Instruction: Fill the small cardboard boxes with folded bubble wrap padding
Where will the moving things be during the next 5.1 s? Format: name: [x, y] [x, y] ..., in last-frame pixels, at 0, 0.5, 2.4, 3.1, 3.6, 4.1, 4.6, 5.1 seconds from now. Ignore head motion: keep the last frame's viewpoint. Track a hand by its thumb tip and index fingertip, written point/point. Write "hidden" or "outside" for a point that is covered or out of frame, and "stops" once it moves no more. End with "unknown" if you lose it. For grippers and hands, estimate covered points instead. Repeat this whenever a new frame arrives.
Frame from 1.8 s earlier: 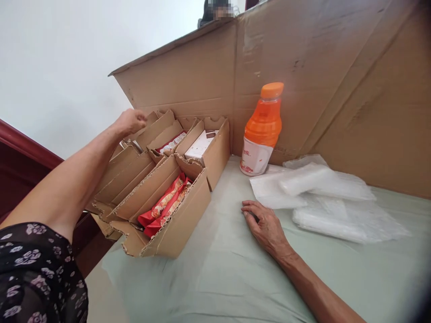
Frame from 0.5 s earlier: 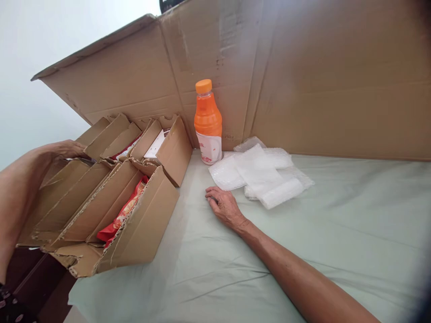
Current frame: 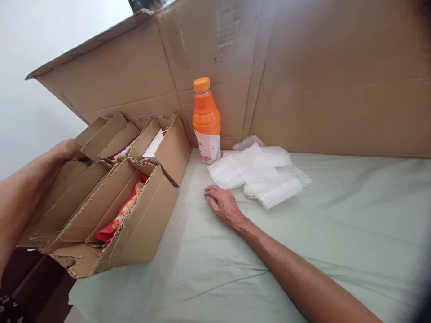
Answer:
long bubble wrap strip: hidden [162, 132] [270, 193] stops
folded bubble wrap sheet: hidden hidden [146, 86] [231, 160] [224, 163] stops
right hand: [208, 197]/[203, 198] [209, 197]/[202, 197] [206, 198]/[200, 198] [206, 197]/[200, 194] [204, 205]/[200, 204] [273, 223]/[272, 217] [213, 211]/[216, 208] [165, 194]/[161, 181]

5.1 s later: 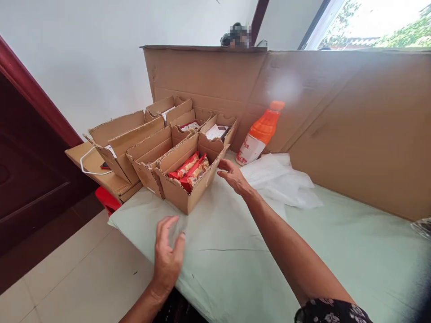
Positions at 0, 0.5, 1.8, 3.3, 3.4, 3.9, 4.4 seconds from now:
small cardboard box with red snack packets: [189, 172] [233, 233] [252, 215] [255, 217] [258, 216] [309, 234] [318, 226]
long bubble wrap strip: [279, 190] [279, 190] [315, 188] [423, 289] stops
left hand: [183, 233]/[180, 219] [196, 257]/[187, 241] [227, 237]/[218, 228] [229, 235]/[218, 226] [228, 236]/[218, 226] [258, 251]/[253, 232] [257, 235]/[252, 217]
right hand: [219, 172]/[216, 162] [279, 279]/[280, 272] [322, 192]/[313, 185] [294, 193]/[289, 195] [299, 197]/[293, 202] [361, 257]/[331, 236] [364, 266]/[339, 260]

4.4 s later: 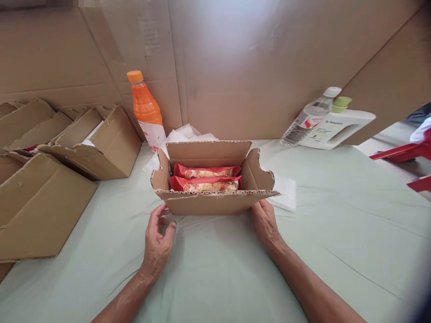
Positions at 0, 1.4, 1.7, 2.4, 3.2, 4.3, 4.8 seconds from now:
small cardboard box with red snack packets: [210, 182] [203, 174] [202, 176] [208, 170] [208, 165] [197, 178] [197, 178]
long bubble wrap strip: [284, 193] [284, 193] [284, 193] [284, 193] [284, 193] [274, 302] outside
left hand: [173, 220]/[166, 205] [171, 220]/[162, 208] [172, 225]/[163, 206] [177, 229]/[167, 199] [178, 228]/[176, 199] outside/[219, 274] outside
right hand: [248, 194]/[239, 196] [250, 210]/[239, 199] unknown

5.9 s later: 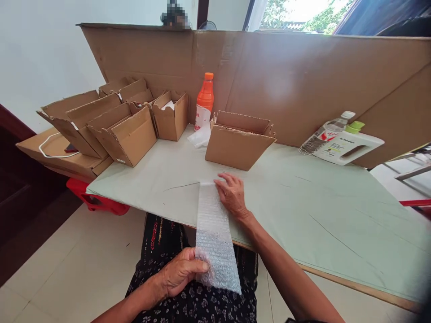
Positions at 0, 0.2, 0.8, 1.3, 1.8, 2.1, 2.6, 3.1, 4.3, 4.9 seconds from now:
small cardboard box with red snack packets: [238, 142] [238, 142] [238, 142] [238, 142] [238, 142] [238, 142] [238, 142] [238, 142] [242, 178] [243, 174]
long bubble wrap strip: [215, 235] [219, 218] [219, 194] [221, 190] [221, 190] [217, 196] [213, 202] [231, 198] [246, 174] [227, 185]
left hand: [212, 266]/[214, 266] [213, 254]/[213, 253] [199, 211]/[210, 218] [206, 220]/[217, 209] [208, 202]/[213, 196] [208, 207]/[214, 203] [206, 203]/[197, 189] [218, 183]/[218, 170] [214, 187]/[226, 184] [218, 180]/[228, 178]
right hand: [217, 183]/[211, 182] [223, 181]/[218, 175] [230, 214]/[226, 213] [225, 224]/[225, 207] [227, 216]/[224, 207] [229, 212]/[225, 204] [221, 208]/[217, 203] [235, 201]/[234, 202] [250, 173]/[255, 178] [239, 184]/[236, 191]

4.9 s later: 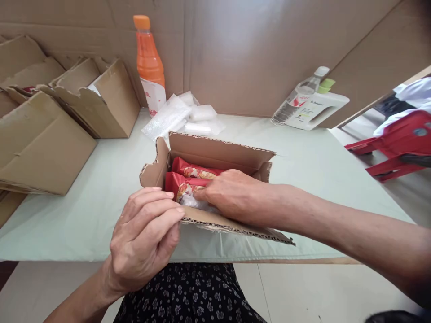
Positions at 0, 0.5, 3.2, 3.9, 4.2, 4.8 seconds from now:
small cardboard box with red snack packets: [212, 187] [212, 191] hidden hidden [307, 133] [307, 133]
small cardboard box with white carton: [100, 99] [100, 99] [100, 99] [107, 94] [105, 99] [98, 172]
long bubble wrap strip: [195, 199] [207, 203] hidden hidden hidden hidden
left hand: [174, 215]/[185, 215] [152, 207]/[145, 189] [223, 213]/[225, 205] [105, 98]/[113, 97] [107, 107]/[111, 101] [38, 236]/outside
right hand: [210, 199]/[208, 206] [277, 226]/[276, 211] [258, 195]/[255, 177] [222, 204]/[214, 196] [222, 205]/[215, 197] [216, 195]/[212, 187]

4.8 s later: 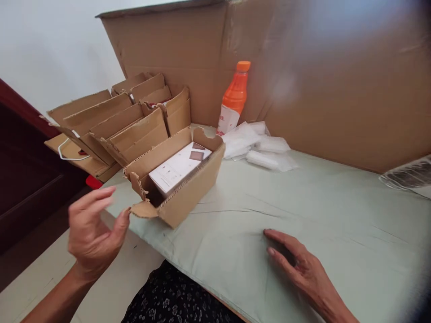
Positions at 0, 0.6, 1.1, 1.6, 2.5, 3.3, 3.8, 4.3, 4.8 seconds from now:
small cardboard box with white carton: [178, 177] [192, 184] [302, 176] [289, 168] [291, 164] stops
folded bubble wrap sheet: [240, 138] [240, 138] [240, 138] [240, 138] [240, 138] [217, 210] [210, 202] [203, 196] [205, 209]
left hand: [133, 207]/[122, 198] [164, 225]/[161, 204] [241, 190]/[242, 166] [221, 177]/[229, 163] [234, 274]/[241, 264] [197, 194]/[201, 181] [194, 204]/[200, 191] [198, 242]/[203, 243] [194, 231]/[207, 228]
right hand: [270, 245]/[264, 232] [229, 210]/[232, 188] [301, 220]/[319, 203] [292, 213]/[309, 194] [295, 213]/[306, 202] [241, 231]/[238, 226] [221, 217]/[219, 222] [210, 220]/[212, 226] [225, 231]/[215, 220]

